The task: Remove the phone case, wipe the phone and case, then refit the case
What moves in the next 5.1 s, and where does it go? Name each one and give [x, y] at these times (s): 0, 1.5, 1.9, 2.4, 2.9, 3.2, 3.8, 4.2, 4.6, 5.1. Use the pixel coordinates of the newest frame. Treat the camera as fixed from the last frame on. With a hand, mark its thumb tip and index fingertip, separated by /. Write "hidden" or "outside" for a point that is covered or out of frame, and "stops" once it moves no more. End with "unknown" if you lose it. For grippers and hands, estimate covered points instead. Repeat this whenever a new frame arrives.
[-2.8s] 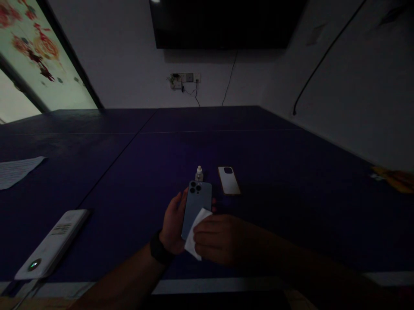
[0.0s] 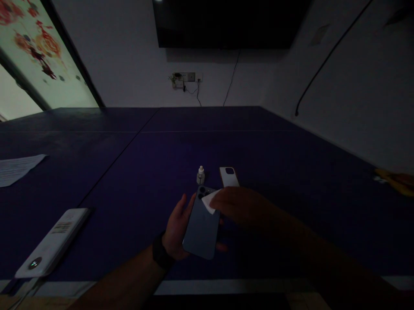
blue smartphone: [202, 224] [191, 205] [192, 205] [182, 199] [176, 195] [201, 218] [225, 218] [217, 225] [212, 221] [211, 221]
phone case with white lining: [230, 179] [230, 179] [235, 180] [226, 195] [206, 219] [210, 224] [206, 222] [199, 217] [207, 216] [212, 221]
white folded wipe: [210, 201] [219, 184] stops
left hand: [188, 195]/[211, 194] [180, 189]/[196, 186] [182, 189]/[196, 185] [172, 183]/[187, 180] [169, 180]/[180, 178] [194, 192]/[195, 186] [200, 207]/[192, 208] [199, 197]/[199, 194] [199, 197]/[202, 195] [200, 197]/[204, 196]
right hand: [220, 210]/[212, 208] [226, 175]/[225, 172] [226, 191]/[235, 184] [225, 213]/[228, 192] [199, 243]/[207, 213] [202, 222]/[202, 203] [230, 211]/[225, 206] [223, 214]/[218, 210] [220, 209]/[215, 198] [221, 210]/[216, 196]

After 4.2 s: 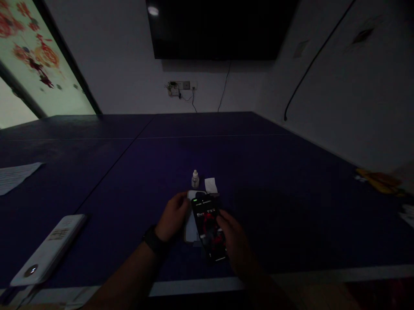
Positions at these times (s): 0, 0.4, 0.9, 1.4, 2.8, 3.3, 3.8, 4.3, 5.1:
blue smartphone: [210, 226] [206, 222] [205, 222] [209, 226] [217, 214] [203, 203] [195, 211] [196, 208] [204, 205]
phone case with white lining: [193, 219] [201, 218] [205, 222] [209, 225] [217, 214] [203, 203] [195, 210] [196, 208] [204, 205]
left hand: [193, 199]/[194, 197] [193, 200]/[196, 198] [194, 200]/[198, 199] [197, 203]/[201, 202] [215, 245]/[222, 228] [189, 200]/[197, 197] [182, 196]/[188, 194] [182, 196]/[191, 193] [189, 209]/[189, 208]
right hand: [216, 215]/[212, 212] [212, 210]/[209, 200] [214, 211]/[209, 199] [210, 195]/[206, 203] [230, 188]/[226, 195] [227, 199]/[224, 201] [212, 212]/[208, 210] [210, 216]/[205, 213] [217, 202]/[217, 197]

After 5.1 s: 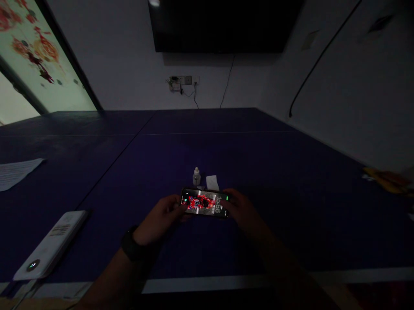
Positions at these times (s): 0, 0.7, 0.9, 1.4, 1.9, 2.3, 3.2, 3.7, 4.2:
blue smartphone: [205, 203] [201, 215] [201, 214] [198, 212] [194, 217] [195, 219] stops
phone case with white lining: [205, 203] [201, 215] [201, 214] [198, 212] [194, 217] [195, 219] stops
left hand: [190, 208]/[190, 206] [189, 194]/[214, 205] [188, 194]/[213, 205] [186, 192]/[210, 201] [186, 197]/[199, 205] [187, 207]/[193, 210] [167, 184]/[172, 179] stops
right hand: [219, 201]/[219, 195] [210, 193]/[199, 188] [211, 201]/[202, 194] [208, 198]/[199, 194] [201, 203]/[200, 205] [200, 207]/[201, 211] [224, 181]/[220, 178] [223, 180]/[221, 173] [223, 180]/[221, 174]

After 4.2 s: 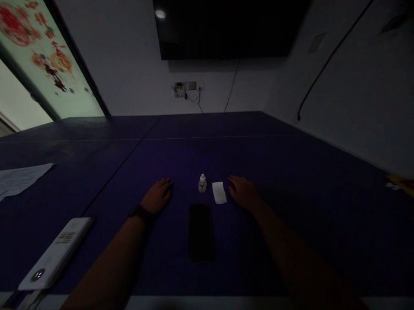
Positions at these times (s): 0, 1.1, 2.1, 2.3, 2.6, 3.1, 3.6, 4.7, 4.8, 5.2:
blue smartphone: [201, 231] [196, 220] [204, 214] [204, 214] [204, 215] [200, 216] [202, 216] [200, 213] [199, 210] [202, 210]
phone case with white lining: [201, 231] [196, 220] [204, 214] [204, 214] [204, 215] [200, 216] [202, 216] [200, 213] [199, 210] [202, 210]
left hand: [171, 191]/[174, 183] [188, 196]/[193, 197] [199, 201]/[199, 200] [206, 201]/[204, 200] [206, 202]/[204, 203] [194, 194]/[194, 197] [183, 183]/[198, 183] [190, 187]/[196, 181] [193, 189]/[197, 184] [198, 195]/[202, 192]
right hand: [230, 186]/[228, 179] [203, 257]/[194, 201] [212, 199]/[206, 204] [212, 201]/[206, 205] [211, 203]/[206, 208] [208, 196]/[200, 199] [207, 202]/[192, 208] [208, 197]/[193, 203] [208, 194]/[197, 197] [208, 195]/[200, 195]

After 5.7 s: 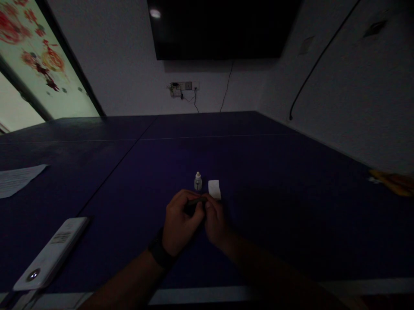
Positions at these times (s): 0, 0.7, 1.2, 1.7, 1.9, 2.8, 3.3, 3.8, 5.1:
blue smartphone: [197, 209] [199, 211] [198, 209] [197, 214] [197, 219] [195, 223] [194, 220] [192, 213] [192, 203]
phone case with white lining: [197, 207] [198, 207] [198, 204] [197, 210] [197, 214] [195, 218] [194, 216] [192, 208] [192, 200]
left hand: [203, 203]/[205, 204] [197, 201]/[196, 202] [186, 199]/[195, 199] [193, 206]/[199, 208] [194, 209]/[200, 211] [187, 216]/[195, 218] [182, 211]/[192, 212] [176, 203]/[187, 203] [203, 206]/[190, 184]

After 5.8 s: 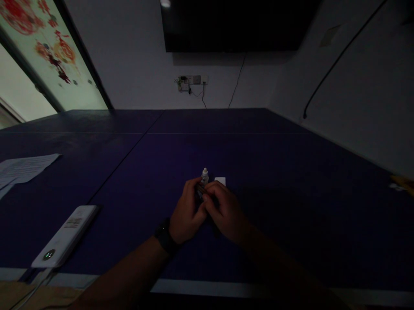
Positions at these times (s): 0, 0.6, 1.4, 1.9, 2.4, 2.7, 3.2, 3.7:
blue smartphone: [201, 198] [202, 198] [198, 220] [199, 220] [202, 214] [203, 208] stops
phone case with white lining: [201, 195] [202, 196] [198, 221] [199, 222] [202, 216] [203, 210] stops
left hand: [208, 200]/[204, 181] [206, 200]/[206, 186] [194, 190]/[207, 184] [199, 192]/[211, 189] [206, 197]/[205, 189] [204, 197]/[201, 191] [202, 198]/[201, 194] [202, 199]/[202, 195]
right hand: [204, 196]/[204, 201] [204, 193]/[205, 198] [204, 199]/[207, 193] [204, 207]/[210, 197] [205, 202]/[214, 193] [203, 200]/[213, 194] stops

